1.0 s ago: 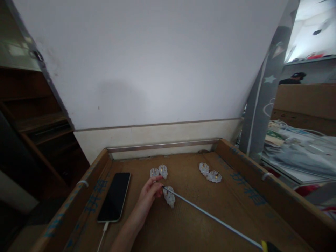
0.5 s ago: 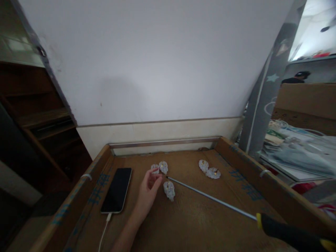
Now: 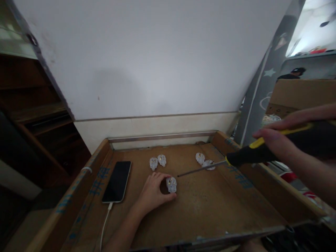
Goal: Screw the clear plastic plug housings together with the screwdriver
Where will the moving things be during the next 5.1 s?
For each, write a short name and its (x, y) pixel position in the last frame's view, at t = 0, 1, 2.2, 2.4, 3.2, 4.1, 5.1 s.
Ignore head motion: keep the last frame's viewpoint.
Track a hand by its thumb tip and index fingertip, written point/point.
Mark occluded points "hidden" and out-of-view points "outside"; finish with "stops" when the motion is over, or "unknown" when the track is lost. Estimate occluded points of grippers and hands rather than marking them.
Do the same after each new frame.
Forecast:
black and yellow screwdriver: hidden (202, 141) (199, 144) (200, 144) (201, 144) (186, 139) (184, 142)

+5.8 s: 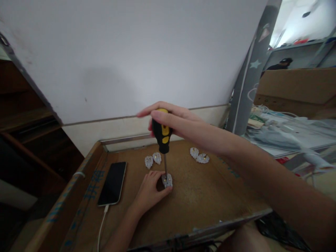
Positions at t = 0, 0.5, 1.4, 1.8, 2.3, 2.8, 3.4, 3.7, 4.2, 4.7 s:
black and yellow screwdriver: (163, 141) (166, 140) (172, 142) (173, 143) (167, 141) (162, 141) (170, 143) (162, 141) (164, 146) (166, 144)
right hand: (148, 113)/(145, 119) (143, 118)/(154, 118) (151, 114)/(161, 120) (152, 116)/(164, 121) (154, 110)/(151, 118) (153, 110)/(146, 119) (151, 121)/(160, 120) (152, 115)/(147, 121) (144, 124)/(152, 127) (146, 122)/(159, 124)

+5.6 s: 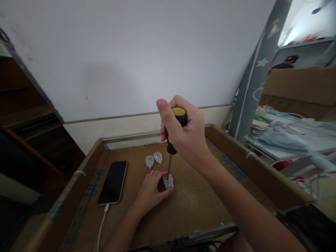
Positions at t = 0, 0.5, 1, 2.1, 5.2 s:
black and yellow screwdriver: (172, 143) (172, 137) (162, 135) (222, 141) (196, 186)
clear plastic plug housing: (168, 181) (169, 182) (168, 183) (169, 182) (166, 159)
right hand: (156, 101)/(167, 124) (156, 107)/(165, 115) (141, 120)/(134, 112) (230, 84)/(239, 113) (200, 201)/(211, 211)

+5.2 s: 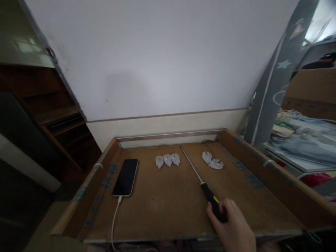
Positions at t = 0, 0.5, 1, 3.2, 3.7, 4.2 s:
black and yellow screwdriver: (206, 190) (206, 190) (204, 186) (256, 195) (203, 139) (187, 132)
clear plastic plug housing: (207, 157) (207, 157) (207, 157) (179, 180) stops
right hand: (209, 204)/(222, 216) (208, 203)/(221, 217) (205, 158)/(214, 149) (276, 188)/(268, 179) (198, 111)/(203, 119) (182, 109)/(178, 105)

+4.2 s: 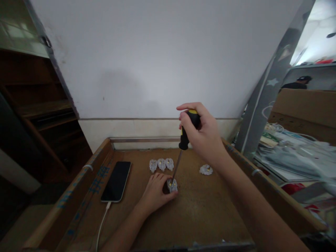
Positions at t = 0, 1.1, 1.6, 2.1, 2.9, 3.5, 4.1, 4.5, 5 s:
black and yellow screwdriver: (185, 139) (184, 143) (185, 144) (188, 144) (193, 156) (187, 154) (186, 153) (181, 144) (184, 140)
left hand: (176, 193)/(173, 179) (175, 192)/(174, 177) (174, 192)/(175, 177) (174, 192)/(174, 176) (173, 185)/(175, 171) (172, 185)/(174, 175) (175, 191)/(174, 177) stops
right hand: (183, 116)/(180, 112) (179, 108)/(184, 117) (181, 113)/(183, 111) (183, 110)/(188, 122) (191, 121)/(198, 139) (184, 116)/(185, 133) (185, 113)/(181, 129) (189, 106)/(180, 124) (178, 109)/(179, 114)

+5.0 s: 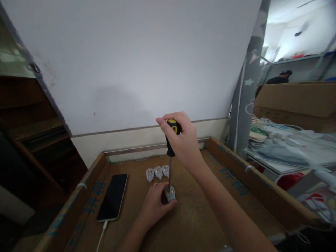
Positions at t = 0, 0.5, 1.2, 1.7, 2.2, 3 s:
black and yellow screwdriver: (171, 147) (159, 152) (159, 153) (165, 151) (169, 155) (166, 163)
right hand: (157, 120)/(160, 125) (140, 129)/(145, 136) (150, 124)/(151, 133) (156, 124)/(158, 123) (152, 128)/(165, 134) (156, 127)/(159, 142)

